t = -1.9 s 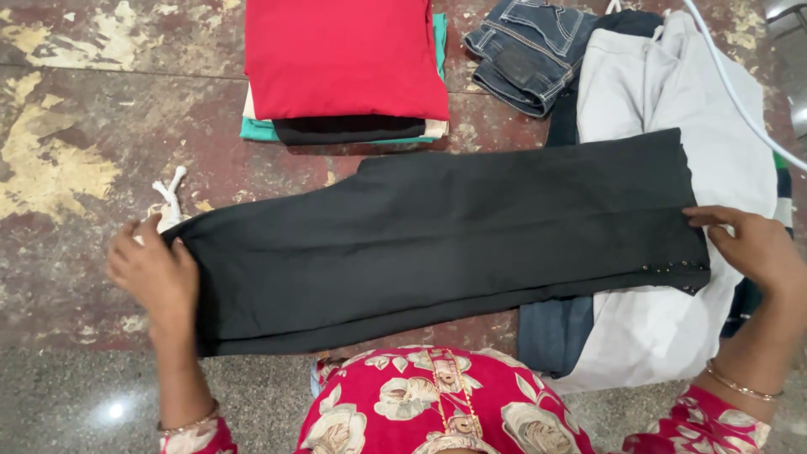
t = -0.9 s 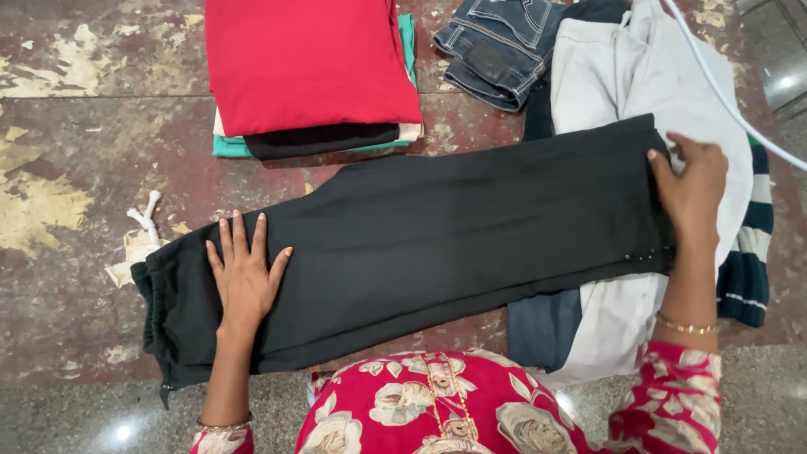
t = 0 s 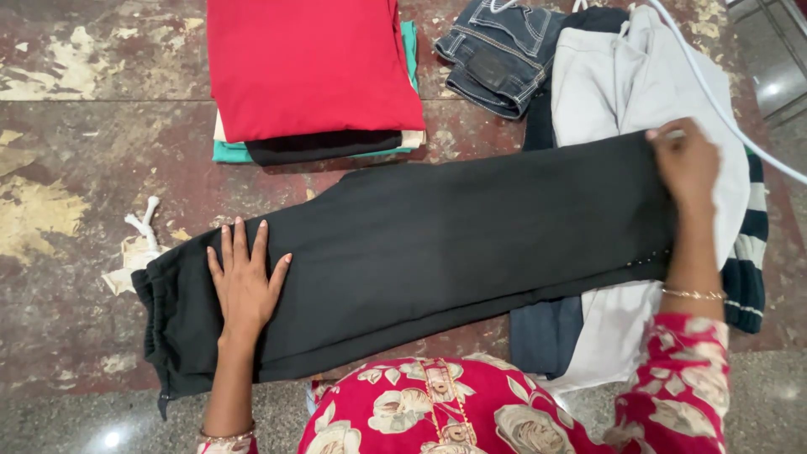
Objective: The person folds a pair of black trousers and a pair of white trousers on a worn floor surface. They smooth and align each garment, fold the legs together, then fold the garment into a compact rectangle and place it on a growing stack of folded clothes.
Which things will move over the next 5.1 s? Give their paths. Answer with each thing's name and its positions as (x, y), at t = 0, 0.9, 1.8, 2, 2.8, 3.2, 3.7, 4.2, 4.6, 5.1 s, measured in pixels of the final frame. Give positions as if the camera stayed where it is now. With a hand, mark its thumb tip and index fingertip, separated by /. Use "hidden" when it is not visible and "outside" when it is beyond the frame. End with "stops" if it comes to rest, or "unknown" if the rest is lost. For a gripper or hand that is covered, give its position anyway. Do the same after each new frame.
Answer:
black trousers: (416, 248) (419, 248) (425, 245) (425, 248) (419, 252) (422, 251) (404, 251) (400, 252) stops
left hand: (288, 256)/(261, 223) (288, 256)/(261, 223) (385, 330)/(379, 313) (390, 328)/(387, 313) (367, 305)/(359, 294) (236, 241)/(221, 236) (200, 249)/(193, 246) (326, 235)/(325, 205) (470, 243)/(476, 194) (431, 239)/(426, 191)
right hand: (651, 133)/(665, 136) (683, 221)/(707, 194) (719, 211)/(757, 189) (710, 212)/(747, 188) (675, 216)/(697, 199) (642, 149)/(647, 137) (626, 140)/(641, 138) (605, 145)/(632, 128) (614, 145)/(631, 151) (605, 148)/(633, 147)

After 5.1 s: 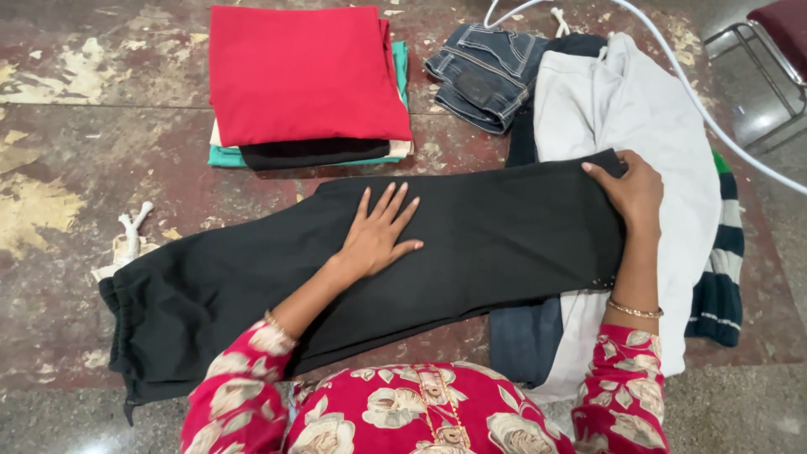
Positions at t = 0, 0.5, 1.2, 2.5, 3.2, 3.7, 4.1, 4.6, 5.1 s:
black trousers: (385, 260) (388, 258) (385, 264) (385, 264) (355, 251) (359, 248) stops
left hand: (420, 245)/(416, 199) (244, 273)/(193, 244) (226, 278)/(177, 253) (108, 269)/(116, 279) (90, 231)/(70, 219) (336, 272)/(315, 225) (262, 265)/(220, 234) (389, 282)/(372, 234) (328, 237)/(297, 199)
right hand: (587, 164)/(613, 163) (599, 161)/(618, 159) (510, 200)/(536, 161) (578, 181)/(620, 151) (590, 181)/(614, 174) (572, 192)/(601, 183) (574, 191)/(601, 183) (572, 215)/(584, 198) (582, 222)/(590, 212)

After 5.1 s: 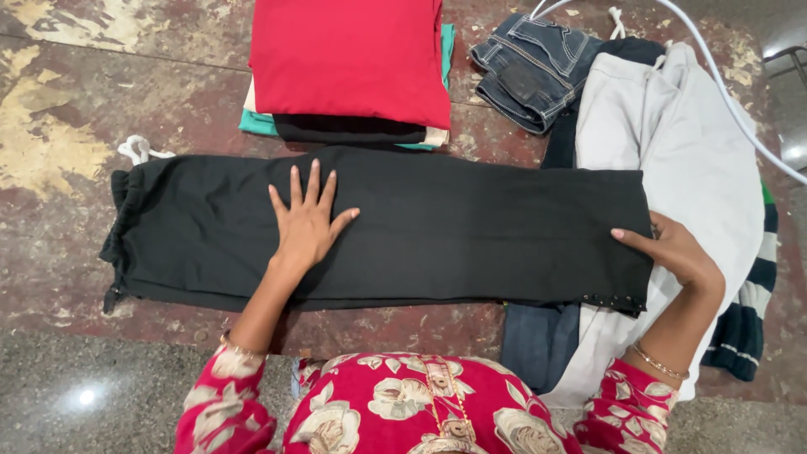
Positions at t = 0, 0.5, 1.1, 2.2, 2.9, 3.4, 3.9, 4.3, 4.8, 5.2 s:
black trousers: (383, 227) (400, 227) (424, 232) (425, 231) (424, 233) (414, 231) (375, 229) (369, 229) stops
left hand: (357, 214)/(331, 173) (384, 305)/(385, 261) (297, 231)/(267, 192) (440, 285)/(438, 232) (469, 261)/(473, 212) (470, 229)/(488, 218) (440, 194)/(453, 186) (459, 249)/(464, 208) (457, 236)/(455, 196) (456, 256)/(455, 193)
right hand: (617, 233)/(626, 224) (638, 242)/(642, 222) (655, 251)/(656, 234) (651, 249)/(655, 241) (652, 250)/(654, 240) (647, 214)/(670, 197) (514, 212)/(508, 180) (506, 298)/(485, 246) (503, 280)/(490, 249) (482, 179)/(474, 161)

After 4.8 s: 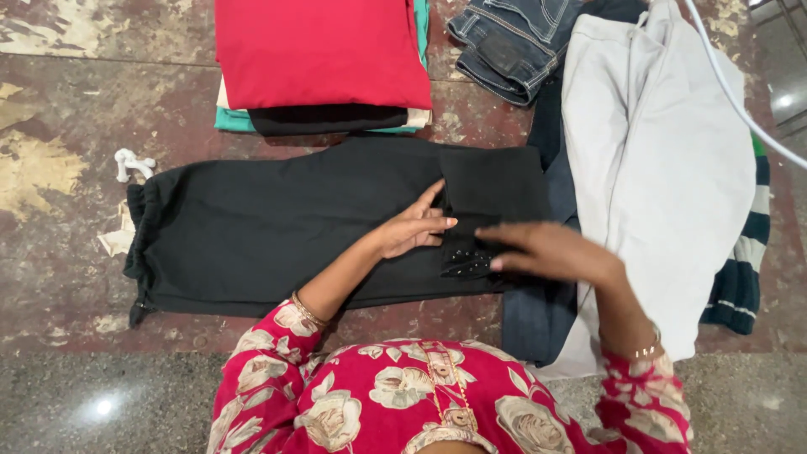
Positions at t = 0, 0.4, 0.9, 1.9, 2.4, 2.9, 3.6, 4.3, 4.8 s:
left hand: (447, 224)/(443, 183) (448, 244)/(442, 179) (451, 244)/(444, 178) (445, 271)/(453, 251) (472, 305)/(478, 248) (467, 289)/(481, 256) (423, 273)/(411, 222) (163, 234)/(93, 231) (158, 244)/(127, 241)
right hand: (496, 264)/(481, 234) (468, 164)/(459, 146) (466, 181)/(465, 157) (470, 162)/(480, 152) (522, 147)/(545, 153) (525, 156)/(539, 135) (524, 197)/(526, 149) stops

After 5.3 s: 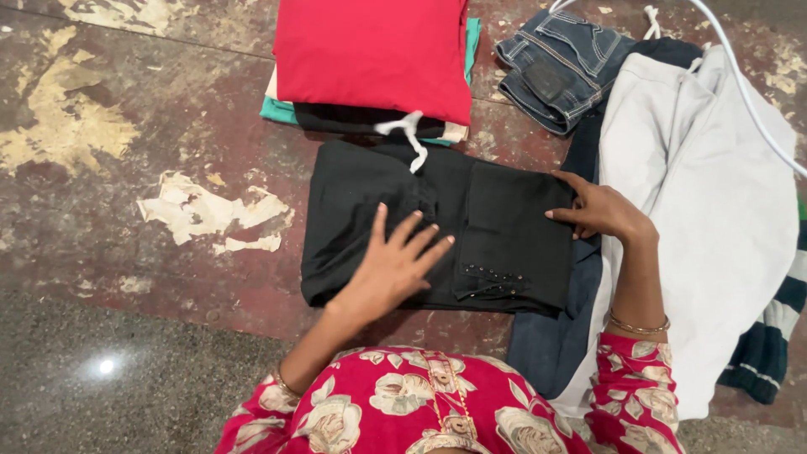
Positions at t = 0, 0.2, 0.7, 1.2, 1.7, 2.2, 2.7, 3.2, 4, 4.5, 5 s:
black trousers: (429, 231) (433, 231) (432, 231) (432, 231) (435, 233) (410, 230) (438, 234) stops
left hand: (425, 275)/(446, 235) (420, 276)/(427, 224) (404, 275)/(386, 221) (348, 227)/(336, 201) (395, 262)/(398, 247) (253, 228)/(223, 209) (435, 290)/(428, 250) (393, 190)/(399, 166) (447, 216)/(448, 176) (417, 231)/(418, 192) (451, 284)/(455, 198)

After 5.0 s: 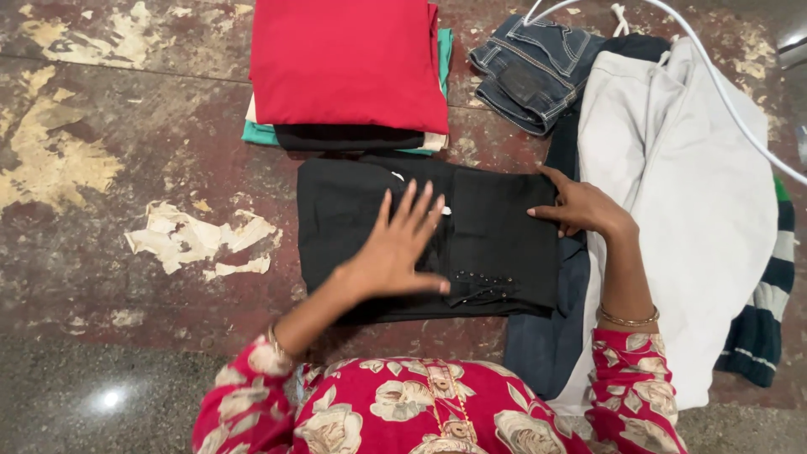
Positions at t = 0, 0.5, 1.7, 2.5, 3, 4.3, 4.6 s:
black trousers: (427, 241) (428, 236) (431, 240) (433, 236) (430, 233) (370, 240) (365, 237)
left hand: (441, 286)/(437, 201) (390, 270)/(408, 238) (511, 318)/(518, 260) (526, 298)/(554, 270) (495, 263)/(506, 241) (342, 239)/(340, 218) (330, 194)/(325, 175)
right hand: (531, 214)/(544, 167) (537, 210)/(545, 165) (537, 187)/(540, 157) (546, 172)/(556, 167) (553, 159)/(552, 134) (389, 222)/(376, 177) (380, 239)/(368, 187)

